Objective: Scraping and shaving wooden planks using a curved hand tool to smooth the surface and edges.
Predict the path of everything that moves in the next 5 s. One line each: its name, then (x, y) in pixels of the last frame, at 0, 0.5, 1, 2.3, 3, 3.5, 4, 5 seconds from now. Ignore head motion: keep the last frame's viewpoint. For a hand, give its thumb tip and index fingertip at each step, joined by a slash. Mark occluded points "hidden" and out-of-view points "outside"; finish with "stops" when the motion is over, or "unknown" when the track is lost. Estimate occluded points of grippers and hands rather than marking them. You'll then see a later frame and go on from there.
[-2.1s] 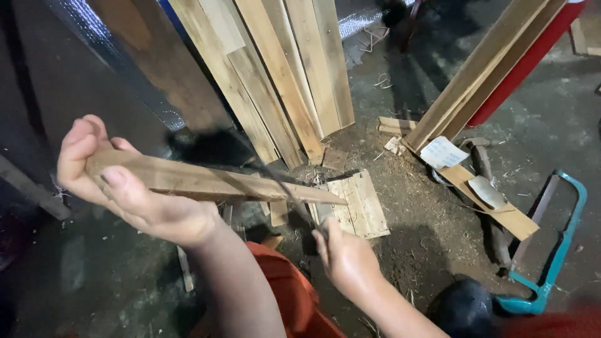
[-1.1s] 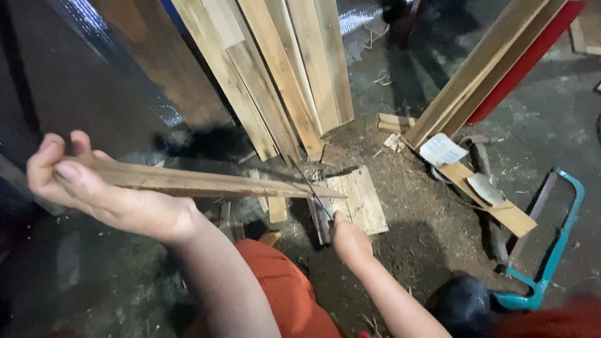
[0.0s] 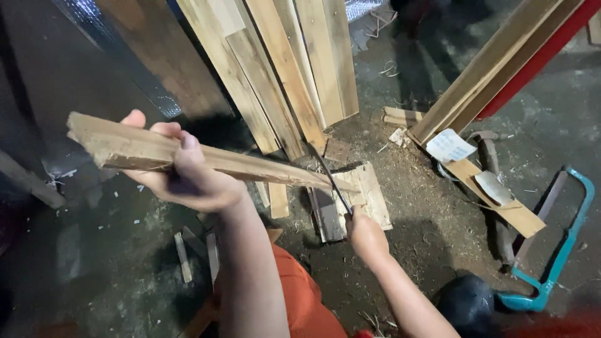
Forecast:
light wooden plank: (221, 163) (234, 161) (235, 155) (233, 152) (237, 151) (231, 151) (233, 156) (237, 152)
curved billhook knife: (338, 192) (331, 188) (316, 184) (322, 179) (323, 179) (333, 179) (331, 182) (301, 195)
left hand: (177, 144)/(114, 126) (204, 142)/(134, 121) (196, 139)/(140, 111) (197, 136)/(127, 112) (194, 133)/(130, 108) (188, 139)/(129, 113) (190, 137)/(120, 116) (194, 142)/(152, 102)
right hand: (348, 220)/(353, 216) (341, 217)/(348, 210) (331, 220)/(340, 217) (339, 213)/(347, 209) (338, 212)/(345, 210) (346, 215)/(351, 213) (343, 215)/(349, 212) (326, 232)/(334, 223)

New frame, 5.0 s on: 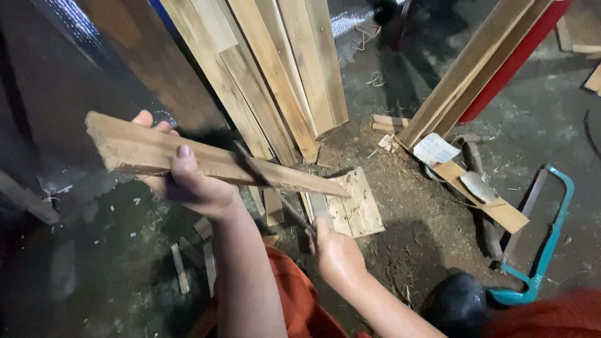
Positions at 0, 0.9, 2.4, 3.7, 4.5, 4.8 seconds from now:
light wooden plank: (221, 165) (225, 163) (221, 156) (241, 159) (238, 155) (235, 151)
curved billhook knife: (289, 205) (278, 195) (303, 174) (302, 155) (364, 175) (362, 181)
left hand: (179, 158)/(137, 123) (196, 162)/(149, 121) (200, 136)/(162, 136) (215, 149)/(205, 122) (215, 143)/(205, 117) (210, 142)/(193, 116)
right hand: (316, 239)/(323, 229) (305, 228)/(312, 226) (321, 212)/(325, 203) (309, 188)/(310, 187) (356, 203)/(359, 204) (354, 204)/(354, 213)

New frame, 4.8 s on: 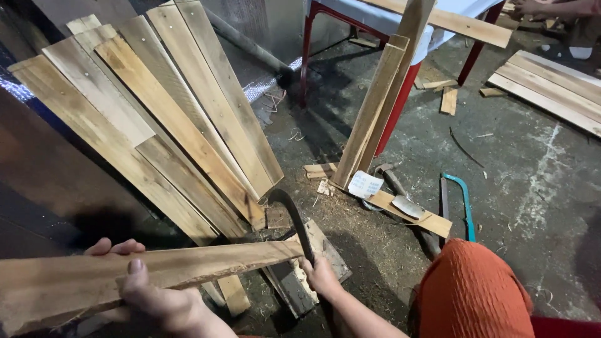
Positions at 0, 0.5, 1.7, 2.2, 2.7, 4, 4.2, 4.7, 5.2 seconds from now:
light wooden plank: (160, 269) (157, 271) (186, 256) (180, 252) (141, 249) (141, 261) (142, 260) (130, 263) (125, 265)
curved billhook knife: (302, 235) (290, 250) (238, 265) (276, 260) (284, 249) (254, 260) (274, 261) (248, 272) (243, 273)
left hand: (125, 273)/(99, 246) (126, 274)/(102, 248) (138, 249)/(115, 236) (144, 244)/(103, 232) (160, 241)/(154, 226) (158, 242)/(118, 236) (160, 243)/(108, 241) (143, 254)/(123, 235) (145, 238)/(108, 239)
right hand: (301, 260)/(304, 269) (291, 279)/(294, 279) (266, 298)/(270, 299) (288, 280)/(292, 287) (296, 278)/(300, 280) (287, 291)/(291, 285) (298, 290)/(300, 285) (281, 297)/(287, 293) (276, 298)/(283, 293)

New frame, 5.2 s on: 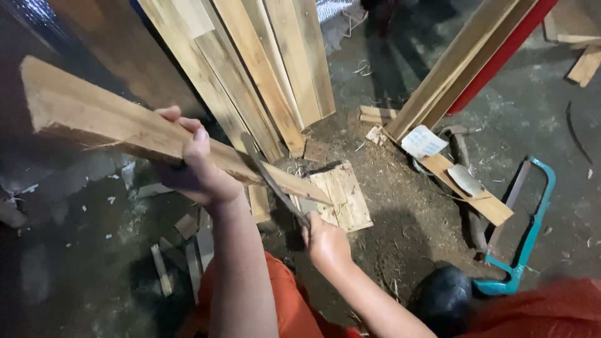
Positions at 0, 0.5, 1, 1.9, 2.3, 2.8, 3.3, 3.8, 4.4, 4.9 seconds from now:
light wooden plank: (178, 143) (180, 145) (198, 154) (183, 143) (195, 155) (264, 156) (436, 140) (283, 104) (230, 136) (239, 149)
curved billhook knife: (282, 194) (314, 181) (318, 180) (333, 189) (333, 187) (391, 171) (451, 157) (517, 157) (312, 159) (319, 163)
left hand: (198, 123)/(168, 114) (196, 150)/(176, 116) (198, 152)/(180, 122) (172, 134)/(160, 108) (144, 147)/(143, 116) (141, 148)/(150, 124) (335, 159)/(326, 102) (301, 134)/(284, 115) (241, 130)/(243, 138) (248, 165)/(259, 160)
right hand: (306, 226)/(313, 224) (302, 205)/(308, 203) (308, 205)/(308, 206) (318, 202)/(322, 196) (333, 196)/(325, 218) (374, 176)/(364, 197) (394, 182)/(390, 203) (439, 180)/(433, 164) (317, 190)/(318, 194) (319, 197)/(328, 195)

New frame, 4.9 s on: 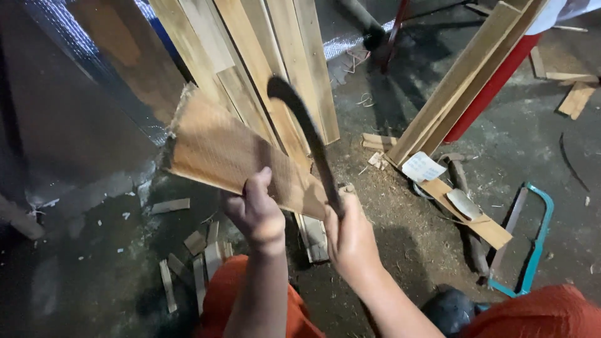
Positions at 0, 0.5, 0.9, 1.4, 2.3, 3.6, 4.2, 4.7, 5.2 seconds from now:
light wooden plank: (254, 161) (264, 158) (261, 155) (258, 158) (258, 164) (256, 179) (244, 175) (243, 176) (238, 170)
curved billhook knife: (326, 177) (327, 166) (324, 164) (329, 179) (323, 180) (252, 180) (285, 189) (308, 191) (326, 179)
left hand: (261, 176)/(272, 172) (243, 210)/(250, 164) (266, 169)/(280, 173) (263, 171)/(275, 173) (256, 175)/(267, 183) (213, 183)/(221, 188) (183, 167)/(198, 180) (191, 164)/(196, 157) (201, 157)/(231, 174)
right hand: (325, 208)/(334, 206) (331, 209)/(337, 201) (336, 206)/(341, 199) (339, 218)/(335, 191) (332, 215)/(336, 195) (280, 219)/(285, 205) (306, 239)/(312, 231) (319, 227)/(325, 223) (322, 210)/(322, 204)

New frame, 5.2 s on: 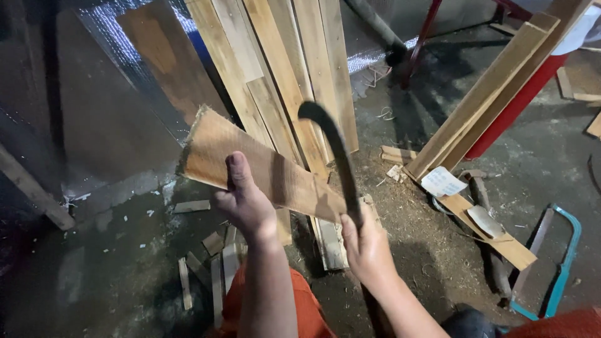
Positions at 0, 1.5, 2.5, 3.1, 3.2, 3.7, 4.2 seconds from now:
light wooden plank: (265, 174) (287, 176) (344, 202) (364, 205) stops
curved billhook knife: (347, 188) (342, 196) (384, 192) (394, 190) (402, 189) stops
left hand: (233, 160)/(258, 178) (270, 160)/(283, 170) (358, 210)/(359, 206) (373, 215)/(375, 208) (371, 215)/(377, 210) (374, 215)/(379, 211) (377, 215)/(371, 214)
right hand: (343, 218)/(342, 213) (347, 226)/(347, 212) (381, 227)/(419, 179) (393, 217)/(434, 187) (396, 217)/(433, 188) (396, 214)/(438, 185) (402, 215)/(432, 185)

